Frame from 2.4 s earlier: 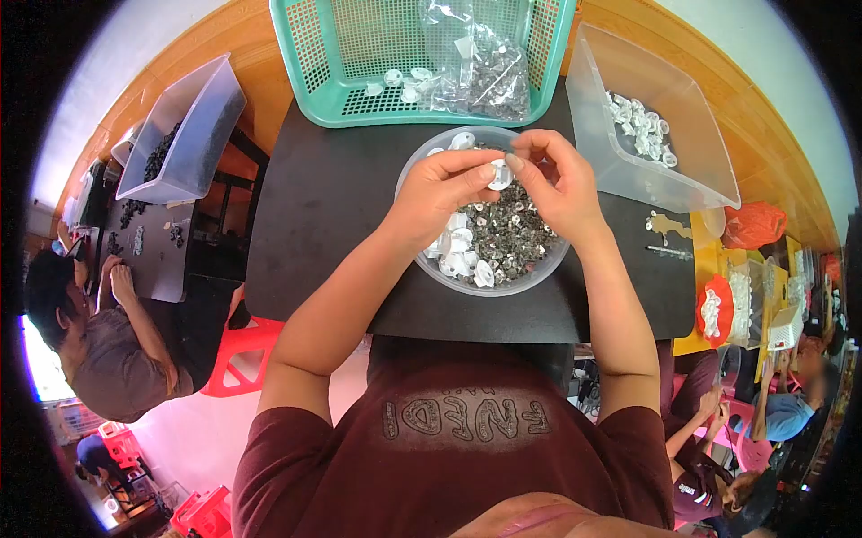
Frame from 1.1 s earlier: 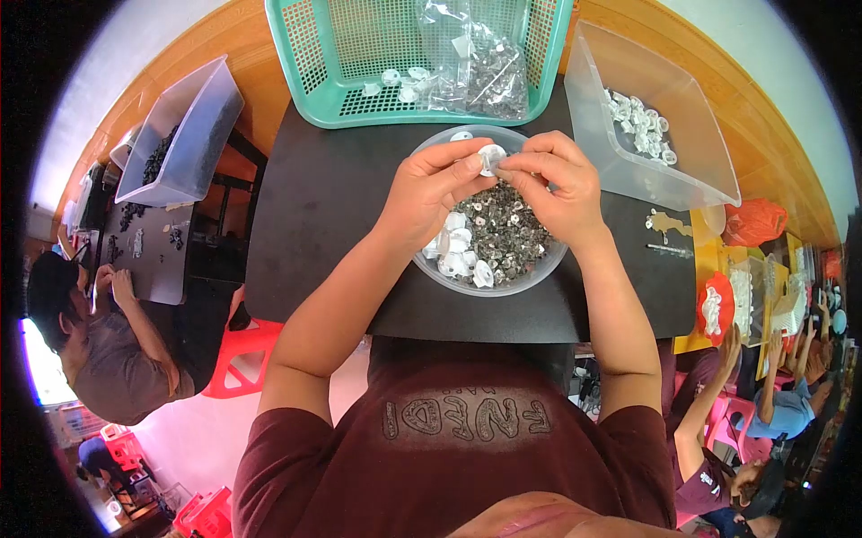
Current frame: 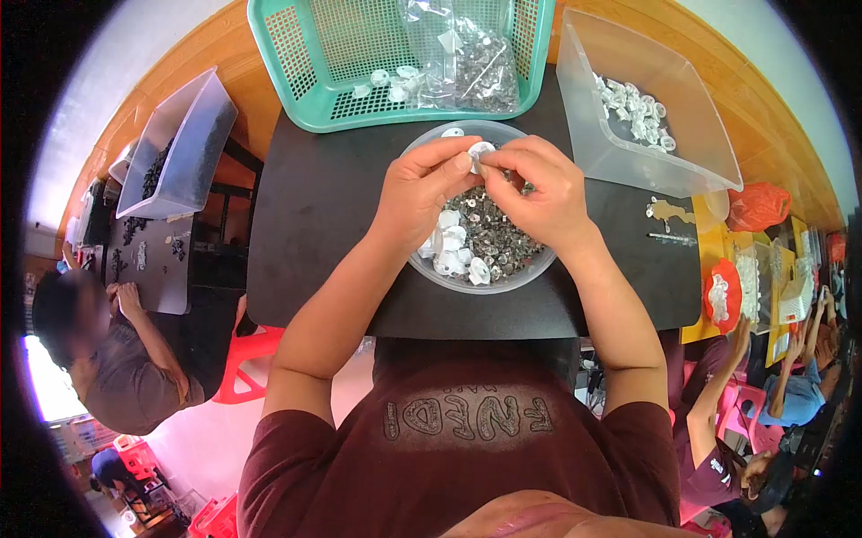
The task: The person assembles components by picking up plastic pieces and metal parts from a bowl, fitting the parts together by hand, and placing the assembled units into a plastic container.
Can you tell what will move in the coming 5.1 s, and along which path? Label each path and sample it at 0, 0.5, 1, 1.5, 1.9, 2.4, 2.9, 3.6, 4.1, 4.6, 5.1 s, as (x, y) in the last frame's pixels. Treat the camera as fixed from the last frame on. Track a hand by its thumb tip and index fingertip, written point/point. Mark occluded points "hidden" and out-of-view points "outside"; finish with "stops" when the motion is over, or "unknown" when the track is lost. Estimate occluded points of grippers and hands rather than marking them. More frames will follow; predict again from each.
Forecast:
white round plastic piece: hidden hidden hidden hidden (456, 223) (497, 166) (485, 143) (487, 161) (470, 156) (460, 150) (482, 156)
left hand: (465, 157)/(478, 142) (470, 168)/(486, 153) (457, 151)/(478, 141) (394, 123)/(416, 113) (397, 125)/(422, 118) (482, 171)/(491, 154) (467, 154)/(474, 152) (471, 154)/(477, 151) (464, 156)/(471, 144) (454, 146)/(460, 136) (468, 159)/(479, 141)
right hand: (491, 169)/(493, 162) (494, 174)/(499, 157) (483, 179)/(479, 158) (564, 120)/(573, 99) (456, 237)/(456, 214) (503, 137)/(492, 154) (495, 152)/(503, 150) (500, 159)/(497, 153) (495, 172)/(492, 169) (489, 192)/(491, 188) (501, 168)/(498, 156)

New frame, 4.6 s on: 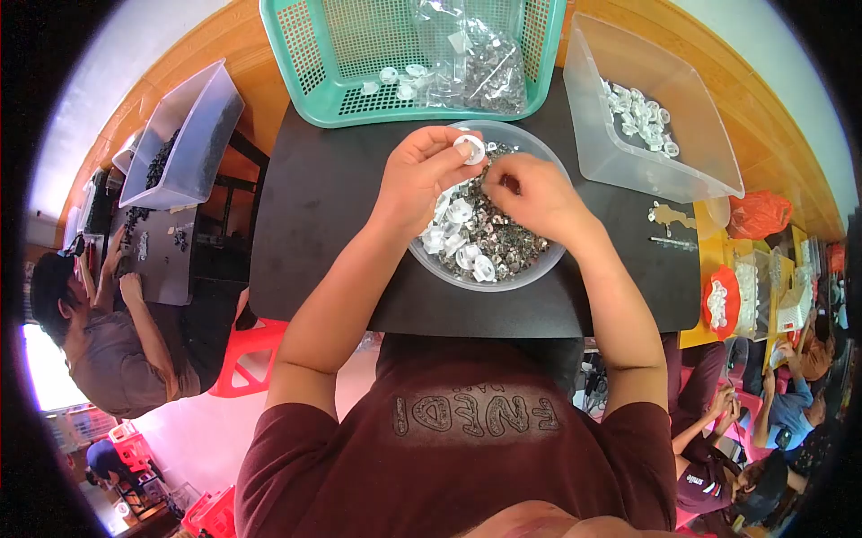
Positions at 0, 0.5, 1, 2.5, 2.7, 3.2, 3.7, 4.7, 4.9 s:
white round plastic piece: (469, 149) (491, 156) (495, 156) hidden hidden hidden hidden hidden hidden
white round plastic piece: hidden hidden hidden hidden hidden (459, 211) (463, 197) (519, 156) (514, 165)
left hand: (463, 145)/(469, 136) (477, 158)/(488, 141) (480, 158)/(490, 142) (435, 290)/(508, 253) outside/(554, 524) outside outside (486, 160)/(489, 135) (508, 164)/(519, 143)
right hand: (495, 191)/(498, 188) (509, 168)/(507, 157) (507, 173)/(504, 161) (640, 108)/(656, 81) (538, 145)/(535, 128) (470, 219)/(470, 204) (474, 202)/(480, 192) (546, 145)/(521, 151) (534, 141)/(518, 156)

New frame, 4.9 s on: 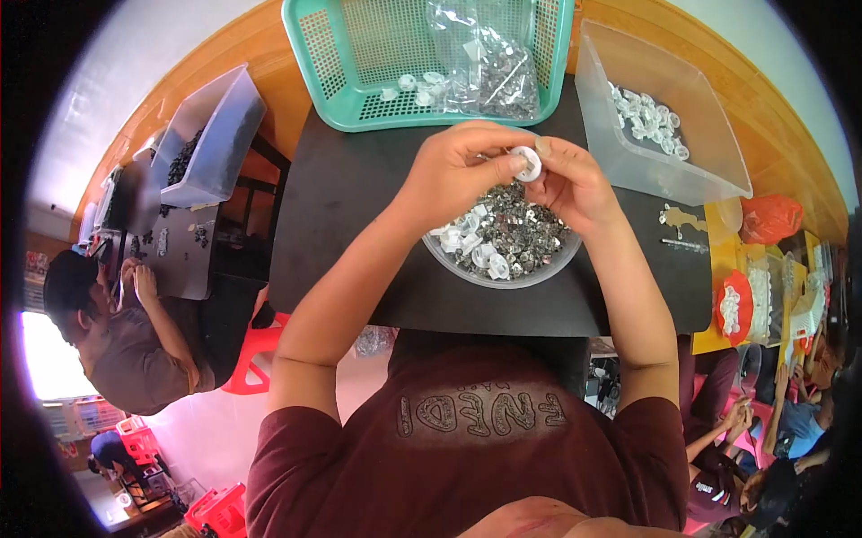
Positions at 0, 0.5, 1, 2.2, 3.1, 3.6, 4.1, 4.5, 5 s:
white round plastic piece: (525, 164) (488, 148) (486, 147) (500, 155) (502, 160) (501, 159) hidden hidden hidden
small metal clip: hidden hidden (498, 217) (496, 164) (502, 159) hidden hidden hidden hidden
left hand: (519, 163)/(529, 143) (478, 142)/(481, 139) (476, 143)/(484, 133) (487, 154)/(498, 143) (488, 158)/(501, 150) (485, 150)/(503, 147) (486, 140)/(497, 135) (406, 104)/(387, 78) (412, 100)/(404, 72)
right hand: (544, 142)/(529, 156) (518, 202)/(514, 197) (509, 219)/(507, 213) (516, 174)/(509, 162) (512, 166)/(513, 155) (508, 178)/(507, 161) (610, 113)/(623, 84) (418, 114)/(416, 95) (434, 97)/(433, 89)

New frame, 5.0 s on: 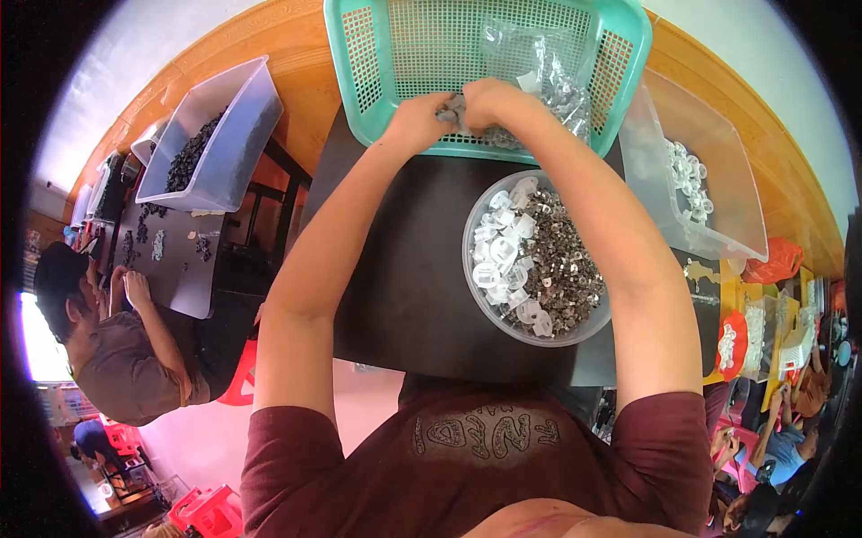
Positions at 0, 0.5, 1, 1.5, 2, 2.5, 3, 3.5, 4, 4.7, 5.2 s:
bunch of white plastic pieces: (454, 113) (455, 102) (557, 180) (557, 276) hidden hidden hidden hidden hidden hidden hidden
white round plastic piece: hidden hidden hidden hidden (562, 254) (551, 202) (568, 211) (606, 162) (613, 165) (623, 176) (621, 178)
left hand: (459, 127)/(451, 93) (463, 119)/(451, 85) (551, 205)/(544, 151) (541, 216)/(545, 199) (562, 260)/(563, 247) (536, 195)/(551, 195) (552, 199)/(566, 189) (593, 156)/(606, 146) (600, 159)/(610, 146) (608, 175)/(618, 153) (608, 177)/(620, 160)
right hand: (485, 128)/(481, 118) (458, 119)/(460, 110) (557, 216)/(550, 168) (571, 212)/(570, 203) (565, 214)/(565, 207) (574, 224)/(574, 220) (586, 221)/(586, 210) (623, 181)/(621, 168) (625, 187)/(628, 177) (627, 189)/(634, 179) (632, 191)/(636, 177)

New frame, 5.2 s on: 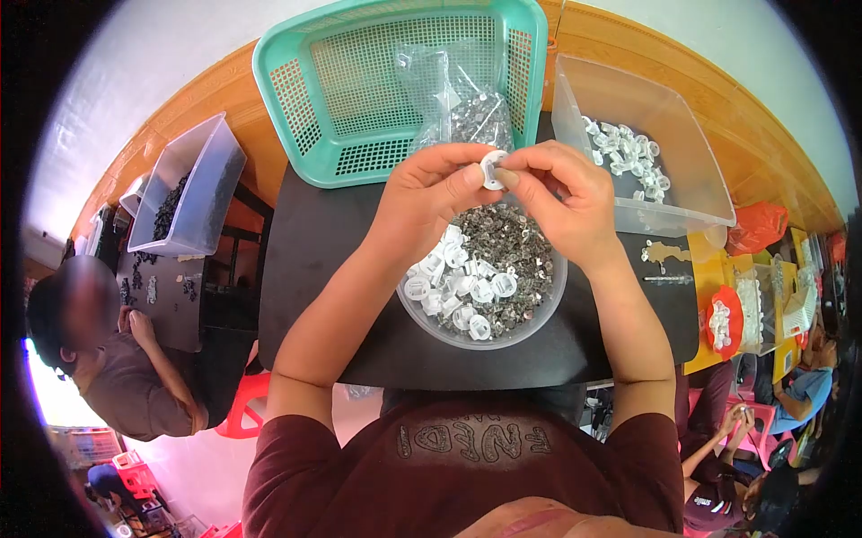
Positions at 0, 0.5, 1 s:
white round plastic piece: (494, 169) (527, 132) hidden
left hand: (476, 172)/(491, 152) (473, 157)/(492, 141) (454, 204)/(455, 193)
right hand: (511, 179)/(510, 165) (543, 153)/(540, 132) (551, 183)/(551, 177)

